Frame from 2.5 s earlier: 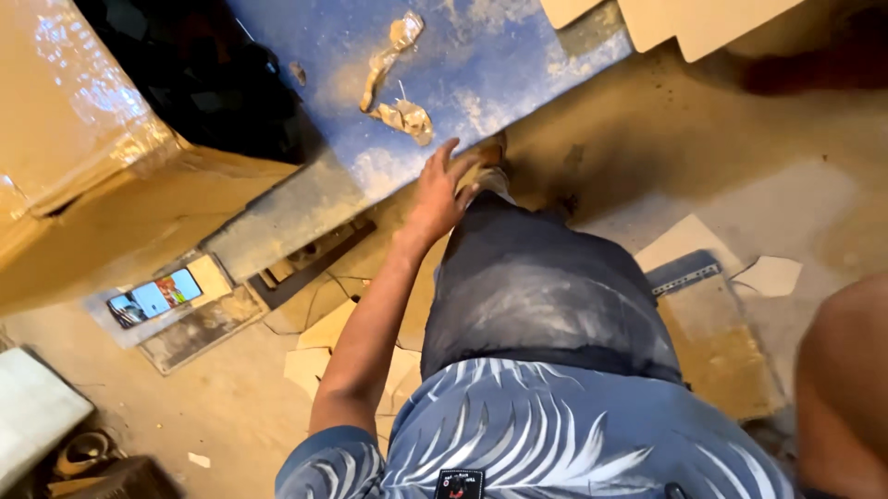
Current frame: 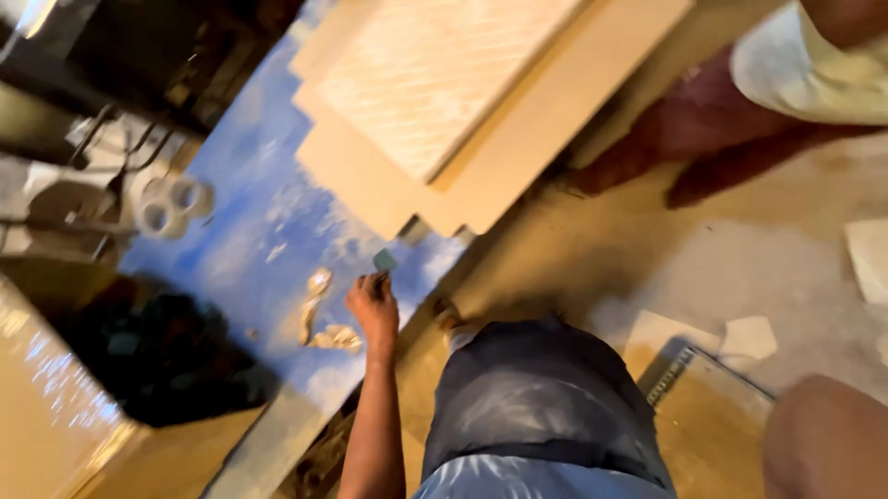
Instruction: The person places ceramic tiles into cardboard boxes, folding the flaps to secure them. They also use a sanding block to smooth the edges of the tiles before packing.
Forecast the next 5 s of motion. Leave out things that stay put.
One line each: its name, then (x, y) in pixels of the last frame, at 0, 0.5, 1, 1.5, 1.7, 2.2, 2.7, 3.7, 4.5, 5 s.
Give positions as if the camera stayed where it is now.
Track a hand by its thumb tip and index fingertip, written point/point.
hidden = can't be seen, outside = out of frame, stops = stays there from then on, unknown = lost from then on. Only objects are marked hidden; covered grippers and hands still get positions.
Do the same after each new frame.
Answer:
dark green corner protector: (384, 261) (447, 242) (595, 88) (615, 35) (632, 18) outside outside outside outside outside
dark green corner protector: hidden hidden hidden (612, 73) (625, 64) (652, 39) outside outside (434, 174) (431, 163)
left hand: (390, 277)/(385, 274) (451, 262)/(447, 260) (594, 108)/(590, 103) (626, 43)/(634, 41) (639, 39)/(640, 47) (639, 19)/(652, 32) (628, 73)/(651, 30) (654, 11)/outside (430, 167)/(414, 171) (430, 157)/(418, 151)

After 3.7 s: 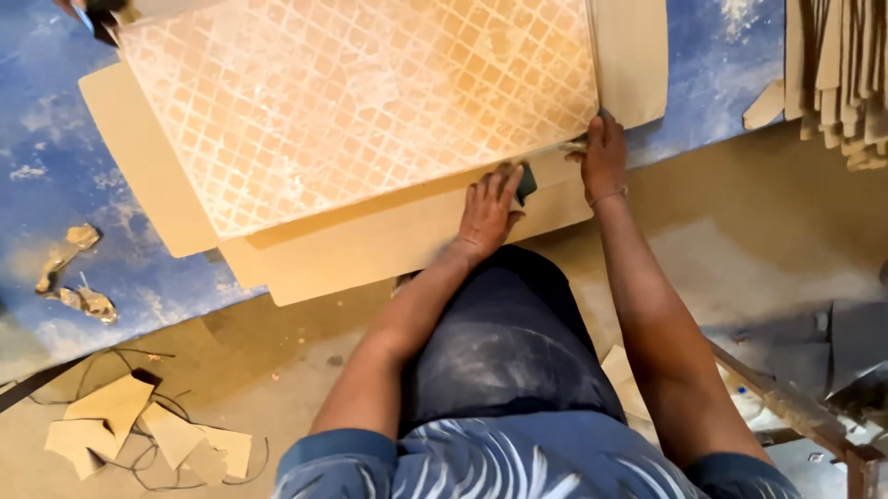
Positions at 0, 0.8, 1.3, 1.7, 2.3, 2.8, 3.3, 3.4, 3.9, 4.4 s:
die-cut cardboard box: (375, 104) (375, 104) (375, 104) (375, 104) (375, 104) (375, 104) (456, 119) (450, 117) (439, 121) (352, 154)
dark green corner protector: (594, 128) (619, 133) (610, 126) hidden hidden hidden hidden hidden hidden hidden
dark green corner protector: (522, 182) (241, 234) (231, 238) (234, 240) (238, 244) (243, 242) hidden hidden hidden hidden
left hand: (520, 216)/(518, 166) (236, 227)/(218, 215) (231, 235)/(222, 213) (235, 235)/(228, 217) (243, 239)/(237, 227) (244, 235)/(238, 229) (252, 231)/(187, 248) (254, 229)/(232, 226) (264, 254)/(239, 213) (161, 302)/(192, 267)
right hand: (596, 115)/(593, 106) (625, 127)/(614, 122) (623, 103)/(596, 105) (631, 125)/(609, 114) (636, 125)/(618, 108) (614, 110)/(623, 123) (642, 151)/(653, 128) (635, 154)/(645, 144) (592, 177)/(594, 127) (583, 212)/(548, 171)

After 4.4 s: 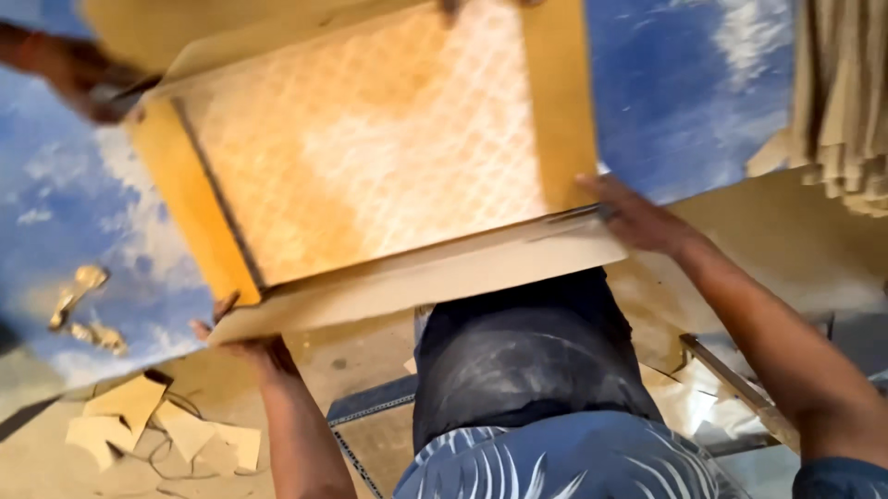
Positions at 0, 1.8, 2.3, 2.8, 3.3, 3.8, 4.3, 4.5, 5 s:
die-cut cardboard box: (375, 159) (397, 132) hidden hidden hidden hidden hidden hidden hidden
stack of ceramic tiles: (364, 146) (392, 124) hidden hidden hidden hidden hidden hidden hidden
die-cut cardboard box: hidden hidden (468, 107) (449, 145) (456, 143) (429, 166) (400, 160) stops
left hand: (199, 313)/(226, 278) (361, 217)/(307, 233) (486, 429)/(514, 412) (394, 267)/(389, 205) (294, 55)/outside (344, 203)/(355, 169) outside outside outside

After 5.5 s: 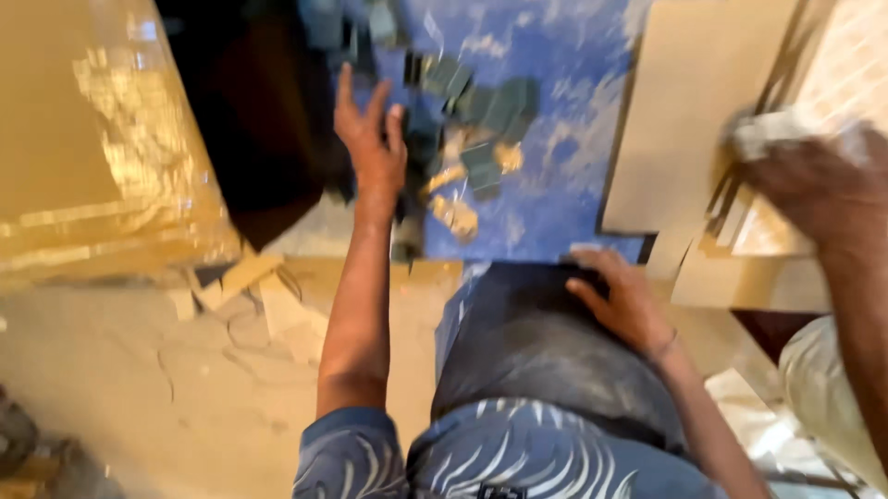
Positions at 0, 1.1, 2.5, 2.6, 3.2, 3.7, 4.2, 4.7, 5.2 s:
die-cut cardboard box: (749, 146) (749, 146) (749, 146) (749, 146) (749, 146) (749, 146) (839, 82) (867, 129) (834, 132)
dark green corner protector: hidden (423, 305) (676, 279) (648, 261) (628, 242) (590, 218) hidden hidden hidden
dark green corner protector: hidden (392, 188) outside (874, 368) outside outside hidden hidden hidden
pile of dark green corner protectors: (458, 104) (399, 155) stops
left hand: (398, 128)/(389, 103) (427, 291)/(423, 283) (692, 288)/(665, 252) (668, 261)/(640, 229) (632, 232)/(621, 234) (602, 230)/(544, 228) (643, 228)/(623, 215) (642, 252)/(665, 225) (648, 264)/(645, 231)
right hand: (570, 289)/(574, 257) (410, 211)/(402, 208) outside outside outside outside outside outside outside

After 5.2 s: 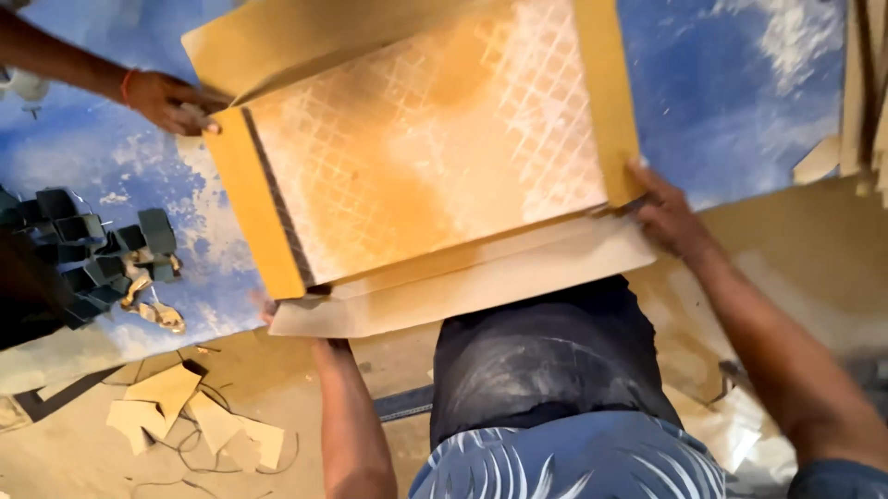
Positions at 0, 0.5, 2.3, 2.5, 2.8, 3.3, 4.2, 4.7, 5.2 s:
die-cut cardboard box: (430, 152) (429, 160) (432, 113) (407, 30) hidden hidden hidden hidden hidden
stack of ceramic tiles: (433, 143) (433, 143) (422, 108) (396, 11) hidden hidden hidden hidden hidden
die-cut cardboard box: hidden hidden hidden hidden (529, 160) (472, 146) (431, 206) (335, 228) (271, 302)
left hand: (287, 289)/(302, 263) (333, 263)/(306, 277) (378, 237)/(326, 225) (387, 265)/(355, 243) (546, 454)/(578, 437) (438, 280)/(440, 207) (366, 207)/(378, 185) (190, 303)/(182, 284) (93, 260)/(87, 256)
right hand: (632, 207)/(629, 163) (638, 175)/(622, 162) unknown

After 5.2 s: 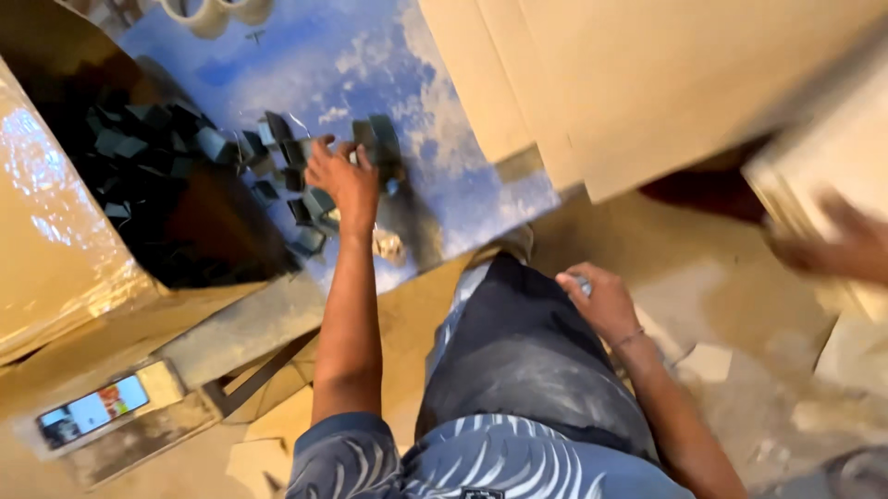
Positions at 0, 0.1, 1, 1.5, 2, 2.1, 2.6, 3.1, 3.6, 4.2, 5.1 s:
dark green corner protector: (322, 150) (383, 172) (431, 261) (378, 254) (413, 281) (440, 286) (564, 223) (566, 91) (584, 120) (567, 145) (550, 138)
dark green corner protector: hidden hidden (447, 259) (403, 253) (429, 272) (456, 278) (698, 291) (806, 195) outside outside outside
left hand: (363, 149)/(355, 146) (404, 160)/(394, 158) (419, 243)/(429, 249) (353, 241)/(383, 232) (400, 250)/(418, 251) (432, 256)/(453, 262) (552, 204)/(563, 218) (563, 76)/(564, 70) (584, 122)/(558, 115) (563, 153)/(550, 139) (550, 149)/(535, 136)
right hand: (560, 279)/(566, 275) (572, 281)/(577, 274) (463, 273)/(450, 267) (412, 251)/(416, 238) (415, 283)/(425, 258) (447, 277)/(460, 267) (704, 281)/(712, 256) (814, 196)/(801, 195) outside outside outside

